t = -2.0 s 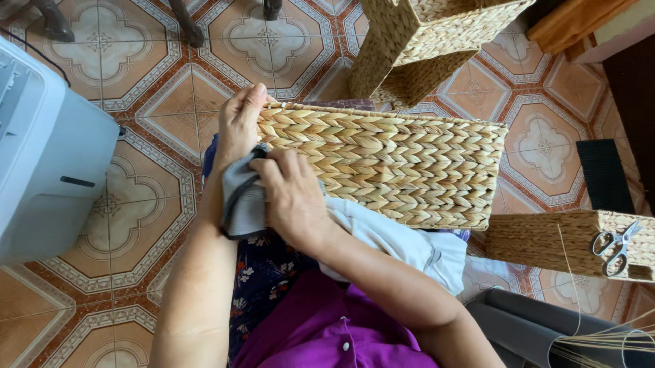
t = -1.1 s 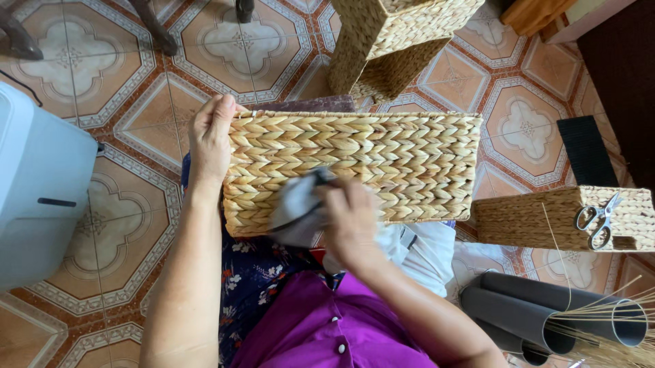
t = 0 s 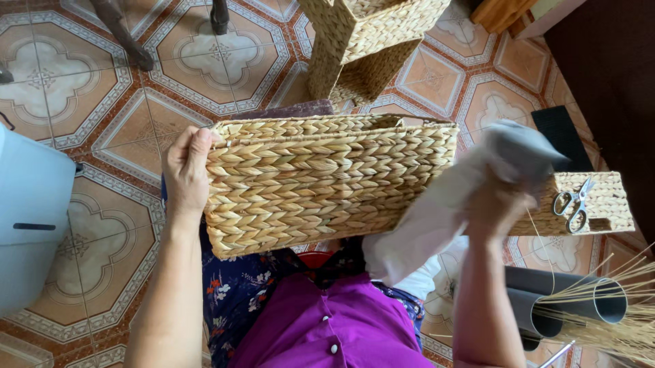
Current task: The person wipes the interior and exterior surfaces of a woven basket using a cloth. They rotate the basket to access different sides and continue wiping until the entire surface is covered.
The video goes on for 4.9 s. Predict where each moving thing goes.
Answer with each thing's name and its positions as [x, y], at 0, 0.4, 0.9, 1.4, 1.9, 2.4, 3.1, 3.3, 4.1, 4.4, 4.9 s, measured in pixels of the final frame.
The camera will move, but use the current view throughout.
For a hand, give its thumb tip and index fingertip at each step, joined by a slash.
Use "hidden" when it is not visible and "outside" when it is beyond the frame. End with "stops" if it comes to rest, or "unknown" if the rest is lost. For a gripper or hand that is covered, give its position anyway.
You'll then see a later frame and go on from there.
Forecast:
white and grey cloth: [450, 204] [375, 198] [353, 202] [318, 209] [344, 221] [324, 236] [322, 235] [352, 235] [369, 217] [382, 208] [425, 217]
left hand: [200, 133]/[217, 148] [201, 128]/[216, 145] [190, 126]/[213, 144] [183, 122]/[212, 139] [200, 124]/[215, 142] [205, 123]/[218, 140] [200, 118]/[216, 134] [199, 120]/[214, 135] [201, 120]/[214, 137] [199, 123]/[211, 139] [199, 128]/[213, 146]
right hand: [486, 158]/[502, 146] [385, 175]/[380, 147] [366, 180]/[354, 145] [279, 180]/[254, 154] [322, 210]/[307, 190] [317, 234]/[293, 219] [260, 256]/[235, 238] [342, 233]/[329, 219] [376, 171]/[367, 151] [408, 153]/[408, 124] [466, 166]/[466, 140]

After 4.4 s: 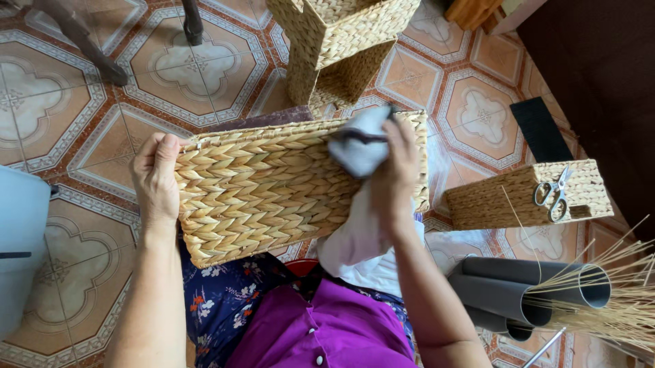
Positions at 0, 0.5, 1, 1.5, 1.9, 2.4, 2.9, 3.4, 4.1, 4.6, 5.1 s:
white and grey cloth: [363, 210] [408, 215] [311, 213] [325, 227] [282, 242] [342, 244] [292, 244] [388, 231] [368, 212] [325, 207] [308, 213]
left hand: [168, 137]/[184, 152] [169, 142]/[186, 159] [153, 148]/[184, 157] [180, 144]/[189, 165] [173, 137]/[183, 159] [179, 138]/[188, 162] [172, 130]/[185, 148] [175, 133]/[185, 156] [168, 134]/[178, 159] [159, 135]/[177, 158] [154, 138]/[169, 167]
right hand: [385, 152]/[382, 123] [445, 161]/[442, 135] [256, 192]/[237, 173] [330, 180]/[309, 157] [225, 250]/[189, 228] [357, 223]/[345, 209] [223, 270]/[194, 255] [426, 203]/[416, 184] [393, 161]/[384, 137] [284, 176]/[267, 150] [319, 173]/[297, 151]

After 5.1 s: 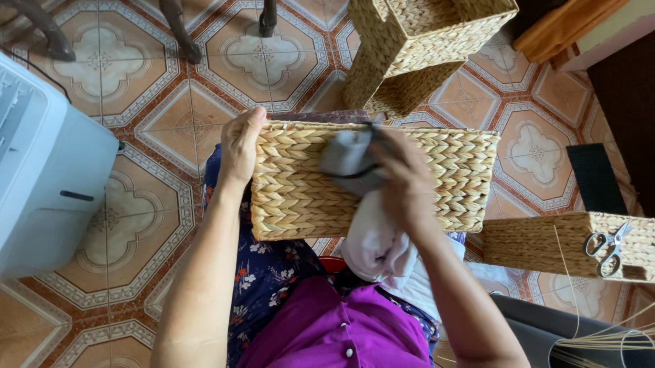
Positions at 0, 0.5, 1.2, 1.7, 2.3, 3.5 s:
rectangular woven basket: [368, 181] [370, 181] [374, 182] [355, 181] [438, 155] [417, 174]
white and grey cloth: [374, 210] [359, 219] [434, 241] [441, 254] [510, 257] [389, 236]
left hand: [253, 112]/[254, 140] [253, 112]/[257, 137] [272, 110]/[279, 119] [484, 147]/[463, 146] [420, 65]/[411, 85] [342, 138]/[321, 161]
right hand: [391, 174]/[378, 149] [319, 201]/[301, 169] [482, 222]/[478, 200] [500, 233]/[503, 218] [563, 249]/[568, 227] [370, 227]/[346, 201]

